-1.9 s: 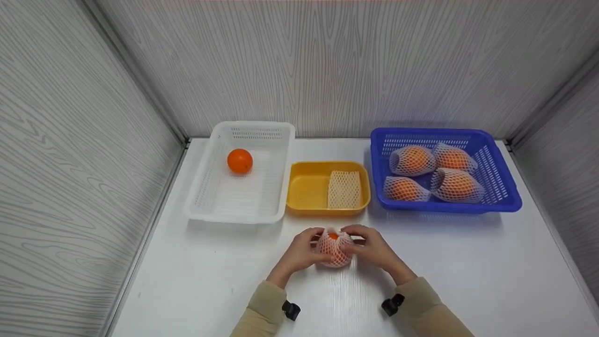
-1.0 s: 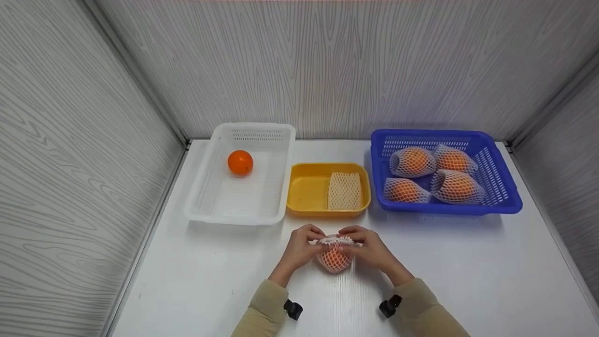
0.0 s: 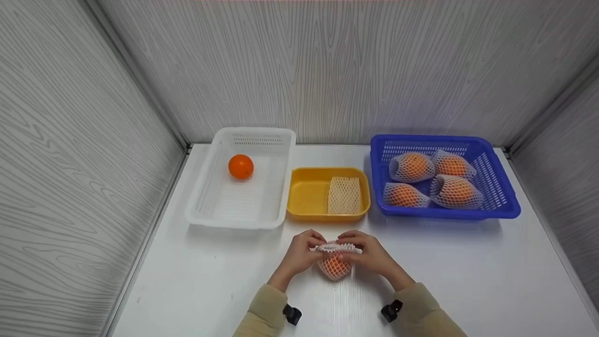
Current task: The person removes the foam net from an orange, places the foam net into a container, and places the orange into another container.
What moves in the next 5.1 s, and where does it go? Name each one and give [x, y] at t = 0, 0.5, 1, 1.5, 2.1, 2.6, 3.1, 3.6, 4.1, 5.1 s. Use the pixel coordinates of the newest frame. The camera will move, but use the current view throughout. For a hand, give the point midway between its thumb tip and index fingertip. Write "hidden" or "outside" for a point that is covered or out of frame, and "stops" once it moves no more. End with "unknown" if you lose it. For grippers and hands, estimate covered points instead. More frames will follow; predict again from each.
white foam net: [335, 260] [335, 259] [336, 256] [333, 252] [330, 252] [330, 248] [333, 254] [333, 249] [335, 240] [335, 224]
left hand: [327, 248] [328, 242] [325, 242] [326, 235] [318, 238] [320, 236] [322, 241] [323, 240] [327, 238] [329, 253]
right hand: [333, 244] [334, 243] [335, 241] [339, 239] [335, 241] [336, 235] [336, 244] [334, 237] [336, 234] [336, 218]

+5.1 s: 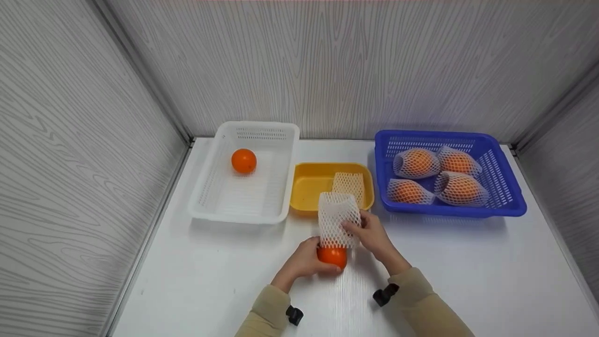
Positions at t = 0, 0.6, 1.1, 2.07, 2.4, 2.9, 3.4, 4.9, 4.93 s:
orange: [332, 256] [331, 257] [331, 257] [331, 257] [331, 258] [331, 257] [325, 246] [262, 189] [261, 188]
white foam net: [338, 220] [335, 190] [327, 181] [310, 186] [313, 188] stops
left hand: [332, 249] [330, 251] [329, 252] [329, 253] [329, 252] [329, 250] [324, 239] [261, 182] [260, 181]
right hand: [339, 213] [336, 184] [328, 172] [316, 186] [322, 183] [323, 183] [327, 185] [294, 206] [293, 206]

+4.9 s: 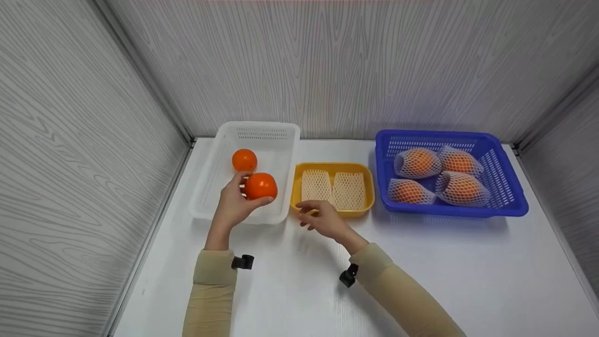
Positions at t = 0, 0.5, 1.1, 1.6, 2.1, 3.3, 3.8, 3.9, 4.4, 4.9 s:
orange: [261, 188] [250, 176] [241, 173] [234, 172] [235, 184] [237, 181] stops
left hand: [260, 181] [247, 170] [238, 165] [231, 163] [231, 175] [226, 181] [221, 165] [225, 164] [256, 166] [295, 180]
right hand: [293, 206] [284, 208] [284, 199] [283, 200] [283, 199] [284, 199] [302, 190] [306, 189] [332, 182] [368, 175]

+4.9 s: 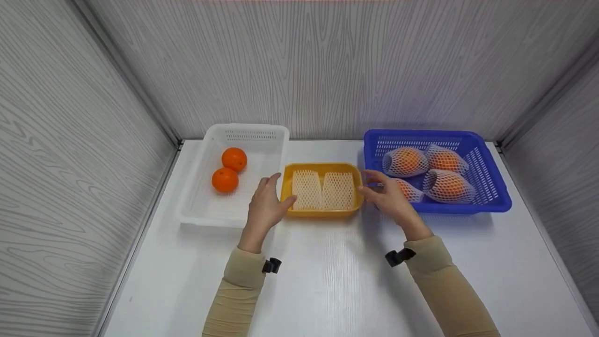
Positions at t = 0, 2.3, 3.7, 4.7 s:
orange: [447, 186] [446, 186] [431, 187] [444, 168]
white foam net: [448, 186] [446, 186] [429, 186] [442, 168]
left hand: [284, 181] [375, 210] stops
right hand: [357, 175] [452, 167] [430, 173] [441, 150]

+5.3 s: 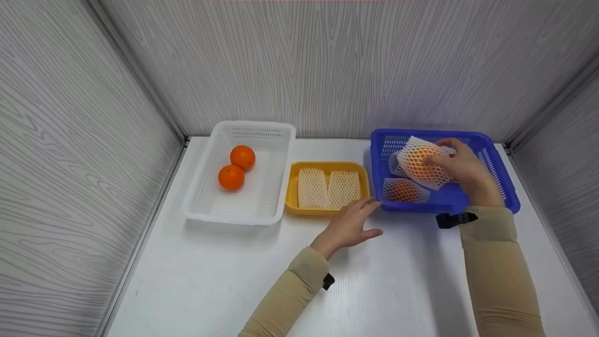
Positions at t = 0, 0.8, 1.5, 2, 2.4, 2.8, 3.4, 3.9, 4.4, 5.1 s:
orange: [425, 164] [378, 195] [347, 223] [339, 239] [338, 245] [339, 247] [340, 251] stops
white foam net: [424, 163] [378, 194] [347, 221] [339, 237] [338, 243] [339, 245] [341, 248] stops
left hand: [378, 212] [350, 217] [336, 216] [335, 226] [333, 235] stops
right hand: [424, 147] [380, 181] [352, 215] [340, 231] [340, 236] [338, 232] [342, 231] [344, 235] [344, 231] [341, 237]

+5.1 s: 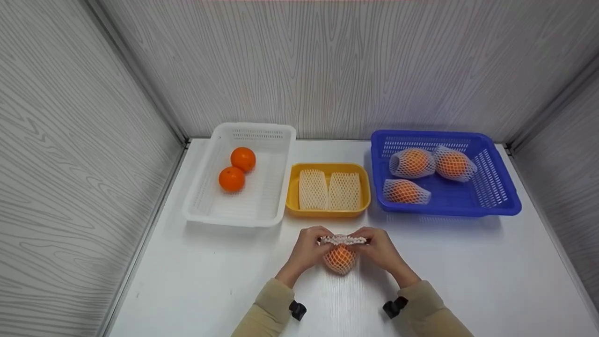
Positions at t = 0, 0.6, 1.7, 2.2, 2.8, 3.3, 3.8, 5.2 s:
white foam net: [341, 254] [342, 249] [340, 246] [342, 248] [340, 243] [341, 244] [338, 238] [338, 182]
left hand: [332, 237] [333, 240] [331, 237] [329, 237] [334, 235] [329, 235] [332, 236] [334, 252]
right hand: [342, 238] [343, 233] [344, 232] [346, 237] [344, 232] [344, 236] [341, 231] [343, 174]

